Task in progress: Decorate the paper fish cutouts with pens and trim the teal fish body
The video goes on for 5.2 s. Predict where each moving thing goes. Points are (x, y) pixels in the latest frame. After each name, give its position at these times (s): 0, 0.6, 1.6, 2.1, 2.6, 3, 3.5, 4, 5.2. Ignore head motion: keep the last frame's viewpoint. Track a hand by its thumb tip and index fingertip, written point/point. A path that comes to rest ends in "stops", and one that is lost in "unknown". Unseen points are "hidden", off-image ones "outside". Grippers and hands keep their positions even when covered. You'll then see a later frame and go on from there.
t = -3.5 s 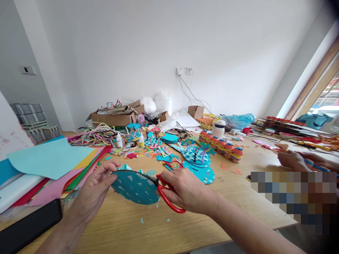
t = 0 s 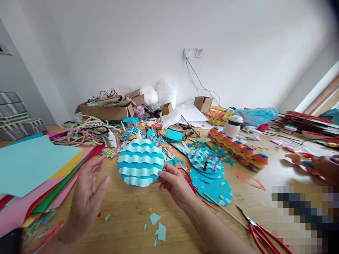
teal paper disc with wavy strips: (141, 162) (138, 168) (129, 188) (128, 191) (126, 196) (127, 195) (132, 186) (133, 186) (137, 176)
right hand: (157, 172)/(157, 170) (155, 178)/(152, 173) (150, 189)/(148, 188) (150, 191)/(146, 189) (149, 193)/(147, 192) (151, 192)/(149, 192) (154, 186)/(153, 187) (154, 185)/(152, 185) (156, 182)/(154, 179)

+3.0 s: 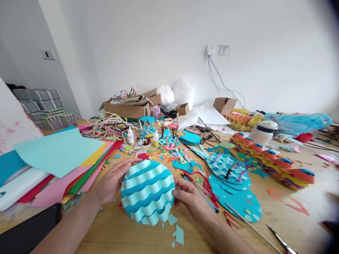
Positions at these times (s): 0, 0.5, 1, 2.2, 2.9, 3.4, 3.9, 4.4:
teal paper disc with wavy strips: (148, 192) (153, 183) (153, 184) (155, 174) (154, 182) (155, 195) (151, 203) (151, 183)
left hand: (133, 162)/(141, 160) (134, 164)/(140, 164) (135, 167)/(137, 169) (139, 170)/(145, 168) (136, 172)/(141, 168) (141, 179)/(147, 177) (138, 177)/(142, 177) (137, 169)/(143, 171)
right hand: (171, 193)/(168, 193) (174, 187)/(172, 188) (174, 187)/(171, 186) (176, 184)/(173, 181) (183, 177)/(179, 178) (179, 181)/(181, 184) (176, 191)/(176, 192) (179, 183)/(181, 184)

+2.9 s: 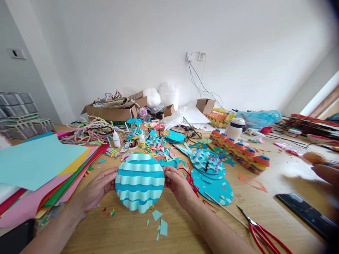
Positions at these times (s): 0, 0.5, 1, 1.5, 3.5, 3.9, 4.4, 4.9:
teal paper disc with wavy strips: (140, 182) (141, 194) (137, 203) (137, 183) (176, 136) stops
left hand: (120, 173)/(126, 169) (124, 179)/(131, 177) (122, 178)/(127, 178) (121, 170)/(128, 173) (128, 180)/(135, 179) (141, 197)/(145, 201) (152, 212)/(156, 214) (153, 212)/(156, 218)
right hand: (165, 173)/(162, 174) (162, 177)/(163, 180) (159, 187)/(160, 188) (162, 179)/(164, 180) unknown

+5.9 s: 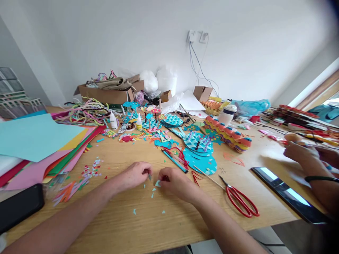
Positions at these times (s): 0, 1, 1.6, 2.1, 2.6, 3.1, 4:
light blue paper scraps: (154, 180) (146, 163) hidden hidden hidden hidden hidden
left hand: (143, 175)/(150, 178) (147, 165)/(146, 167) (142, 167)/(144, 169) (140, 165)/(142, 170) (138, 164)/(143, 168) (139, 169)/(147, 172) (134, 170)/(144, 169)
right hand: (163, 184)/(159, 184) (148, 165)/(149, 166) (169, 144)/(168, 145) (168, 143)/(166, 142) (163, 143)/(161, 145) (162, 132)/(159, 133) (151, 129)/(149, 131)

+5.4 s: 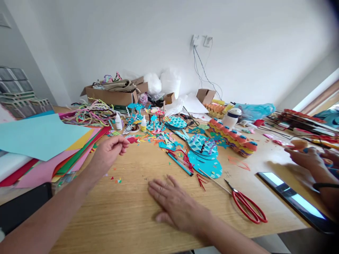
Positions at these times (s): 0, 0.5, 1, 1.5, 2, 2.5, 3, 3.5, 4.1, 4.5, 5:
left hand: (125, 145)/(129, 145) (106, 141)/(111, 139) (91, 140)/(95, 138) (95, 142)/(98, 140) (101, 143)/(106, 142) (158, 235)/(173, 203) (157, 168)/(158, 156) (169, 180)/(172, 164) (139, 176)/(148, 161) (155, 156)/(157, 146) (156, 163)/(159, 152)
right hand: (155, 224)/(146, 191) outside/(161, 213) (152, 238)/(135, 201) (168, 216)/(153, 184) (161, 195)/(150, 173) (185, 142)/(181, 133) unknown

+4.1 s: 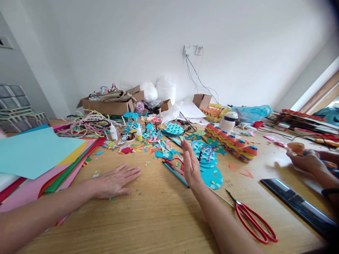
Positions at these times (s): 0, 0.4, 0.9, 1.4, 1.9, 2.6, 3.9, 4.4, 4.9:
light blue paper sheet: (35, 151) (35, 151) (35, 151) (35, 151) (35, 151) hidden (41, 150) (44, 141) (46, 132)
left hand: (133, 191)/(143, 173) (150, 166)/(153, 156) (151, 174)/(155, 162) (154, 172)/(158, 163) (154, 170)/(159, 163) unknown
right hand: (185, 152)/(182, 140) (185, 151)/(182, 141) (182, 154)/(179, 142) (178, 155)/(174, 143) (177, 155)/(171, 148) (165, 162)/(167, 167) (162, 167)/(165, 174) stops

